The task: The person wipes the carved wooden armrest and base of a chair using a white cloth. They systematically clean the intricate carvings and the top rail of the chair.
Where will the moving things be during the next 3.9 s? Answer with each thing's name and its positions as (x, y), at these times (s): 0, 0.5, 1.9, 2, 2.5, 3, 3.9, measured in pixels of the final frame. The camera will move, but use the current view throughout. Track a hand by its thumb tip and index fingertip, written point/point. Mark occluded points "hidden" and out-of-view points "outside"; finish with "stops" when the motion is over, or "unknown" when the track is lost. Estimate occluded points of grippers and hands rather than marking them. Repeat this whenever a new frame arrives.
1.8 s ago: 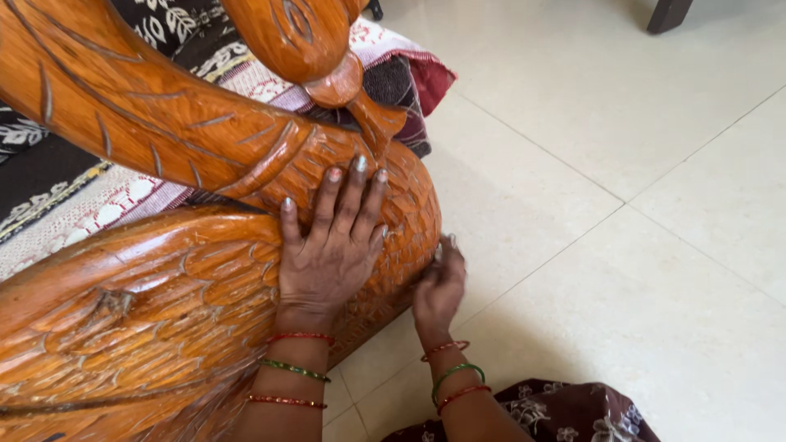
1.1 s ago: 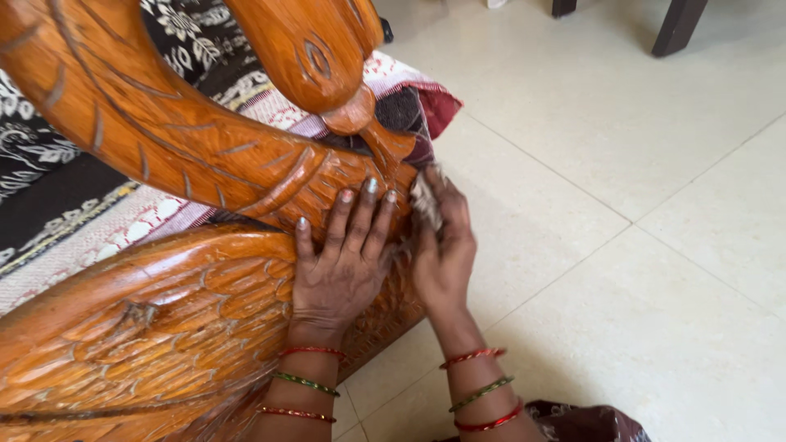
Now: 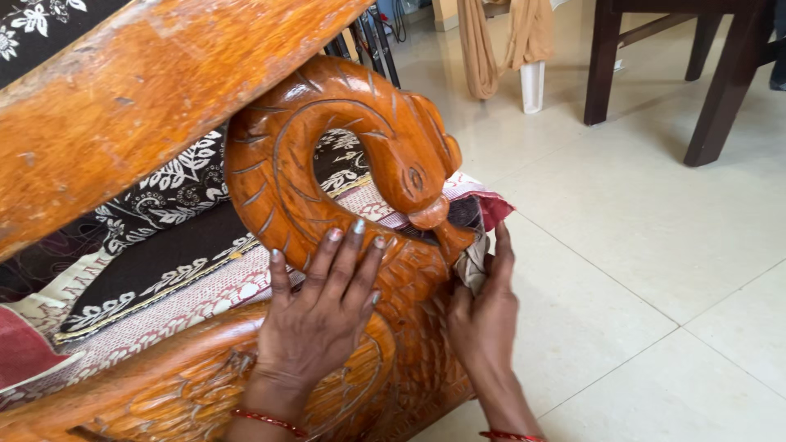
small off-white cleaning cloth: (473, 264) (445, 261) (428, 196) (410, 141) (426, 174) (427, 217) (384, 104)
left hand: (380, 296)/(380, 244) (376, 296)/(378, 242) (371, 298)/(371, 243) (374, 297)/(376, 244) (371, 299)/(375, 243) (370, 299)/(375, 244) (279, 340)/(254, 273)
right hand: (473, 299)/(503, 240) (456, 282)/(450, 229) (443, 224)/(428, 184) (405, 197)/(404, 132) (448, 206)/(431, 157) (434, 235)/(418, 199) (389, 148)/(386, 91)

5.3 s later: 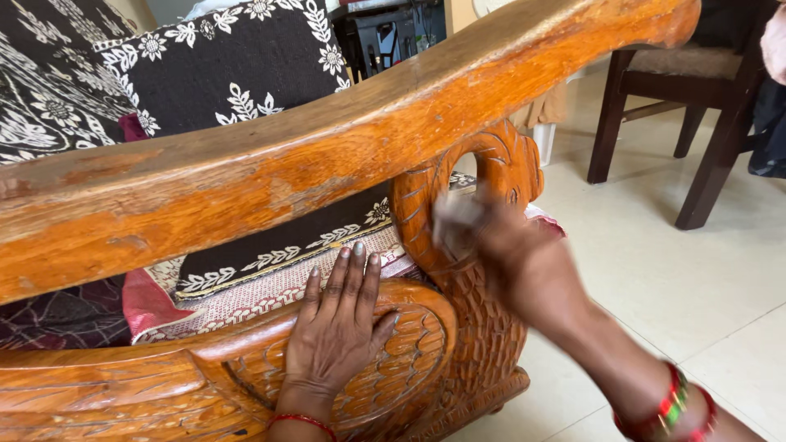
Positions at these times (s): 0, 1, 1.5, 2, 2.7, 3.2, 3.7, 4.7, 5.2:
small off-white cleaning cloth: (453, 222) (476, 237) (454, 235) (496, 339) (473, 368) (404, 295) (412, 308) (425, 304) (398, 294)
left hand: (397, 314)/(373, 257) (401, 317)/(375, 259) (398, 313)/(374, 256) (399, 316)/(375, 260) (396, 318)/(371, 258) (387, 316)/(392, 275) (404, 312)/(387, 286) (414, 291)/(397, 292) (410, 315)/(392, 276)
right hand: (492, 251)/(461, 220) (473, 275)/(485, 229) (446, 279)/(456, 220) (507, 350)/(496, 334) (501, 385)/(464, 351) (410, 337)/(409, 288) (437, 357)/(438, 296) (447, 355)/(457, 302) (427, 365)/(435, 310)

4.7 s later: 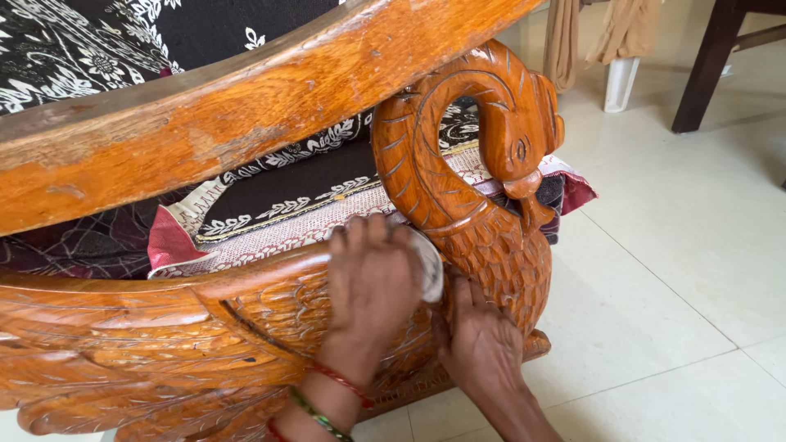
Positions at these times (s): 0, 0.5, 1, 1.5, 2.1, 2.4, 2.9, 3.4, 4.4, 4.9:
small off-white cleaning cloth: (418, 262) (390, 249) (329, 269) (252, 289) (267, 324) (319, 301) (264, 320) (409, 301) (357, 347) (334, 357)
left hand: (406, 248)/(390, 247) (400, 272)/(386, 231) (321, 267)/(310, 240) (254, 288)/(244, 265) (275, 344)/(268, 302) (345, 312)/(327, 278) (290, 331)/(256, 297) (414, 333)/(427, 297) (350, 377)/(371, 340) (336, 403)/(301, 365)
right hand: (438, 314)/(456, 263) (416, 322)/(427, 268) (418, 316)/(430, 268) (418, 311)/(444, 252) (431, 301)/(477, 248) (440, 300)/(476, 247) (449, 302)/(478, 249) (455, 302)/(477, 248) (448, 305)/(476, 254) (341, 408)/(316, 372)

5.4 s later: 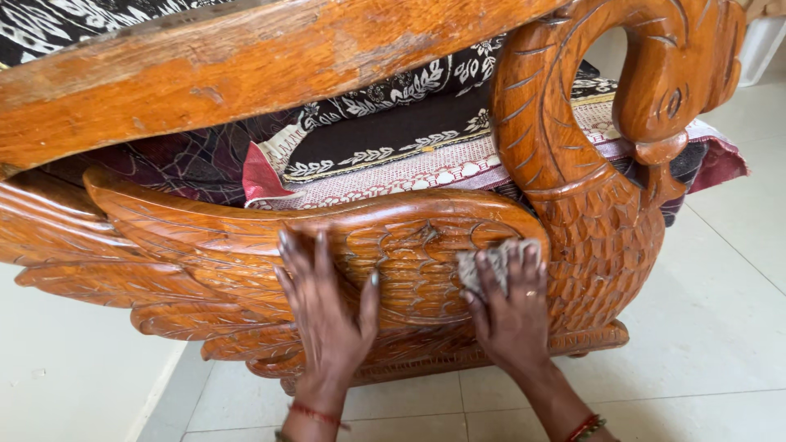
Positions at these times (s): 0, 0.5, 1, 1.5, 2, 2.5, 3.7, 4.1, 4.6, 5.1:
small off-white cleaning cloth: (494, 266) (433, 293) (431, 300) (437, 322) (447, 318) (442, 284) (491, 228) (427, 282) (372, 235) (392, 296)
left hand: (370, 278)/(316, 236) (383, 254)/(334, 214) (383, 252)/(335, 209) (380, 254)/(335, 212) (380, 255)/(335, 212) (383, 258)/(335, 213) (345, 257)/(318, 207) (342, 253)/(306, 212) stops
right hand: (475, 292)/(484, 253) (443, 323)/(426, 299) (447, 330)/(427, 310) (450, 344)/(432, 328) (459, 345)/(438, 324) (447, 327)/(431, 297) (488, 262)/(485, 258) (433, 314)/(419, 309) (369, 271)/(347, 242) (389, 333)/(367, 314)

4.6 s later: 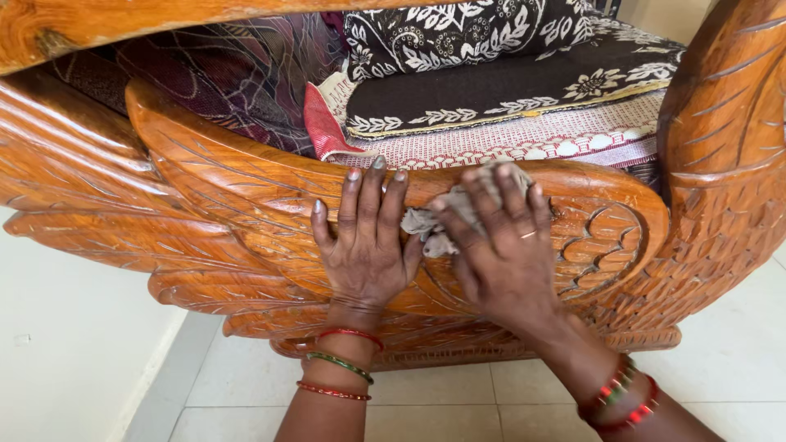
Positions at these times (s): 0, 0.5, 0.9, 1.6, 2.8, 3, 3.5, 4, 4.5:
small off-white cleaning cloth: (467, 209) (478, 281) (478, 236) (489, 198) (511, 295) (506, 270) (513, 289) (509, 226) (487, 186)
right hand: (455, 250)/(439, 214) (469, 323)/(450, 300) (443, 277)/(436, 256) (431, 245)/(439, 186) (493, 326)/(455, 309) (485, 294)/(458, 284) (494, 321)/(454, 306) (479, 247)/(450, 229) (446, 228)/(429, 195)

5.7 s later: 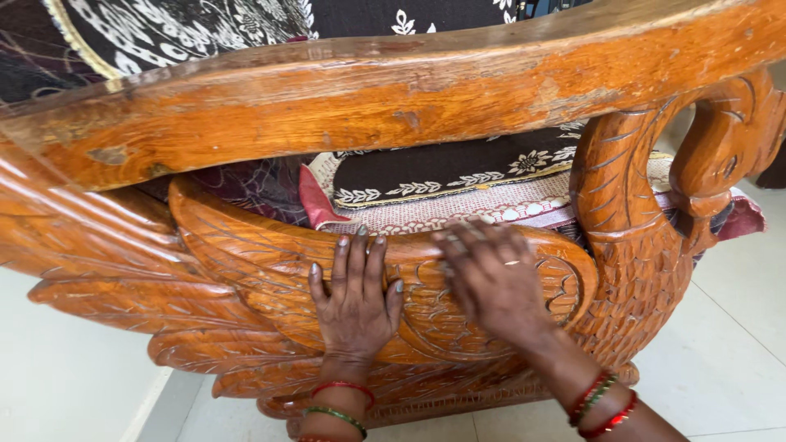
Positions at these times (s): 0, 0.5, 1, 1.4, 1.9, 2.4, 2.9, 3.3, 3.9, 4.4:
small off-white cleaning cloth: (479, 236) (606, 99) (403, 82) (599, 50) (546, 70) outside hidden hidden hidden hidden
left hand: (397, 279)/(376, 239) (394, 281)/(375, 241) (394, 284)/(370, 240) (398, 259)/(361, 213) (526, 57)/(499, 49) (531, 43)/(500, 55) (606, 37)/(567, 55) (609, 37)/(561, 51) outside/(626, 29) (649, 20)/(604, 48)
right hand: (445, 270)/(440, 235) (555, 142)/(548, 106) (400, 101)/(387, 55) (598, 60)/(602, 40) (550, 63)/(557, 21) outside (638, 23)/(654, 33) outside outside (681, 9)/(688, 66)

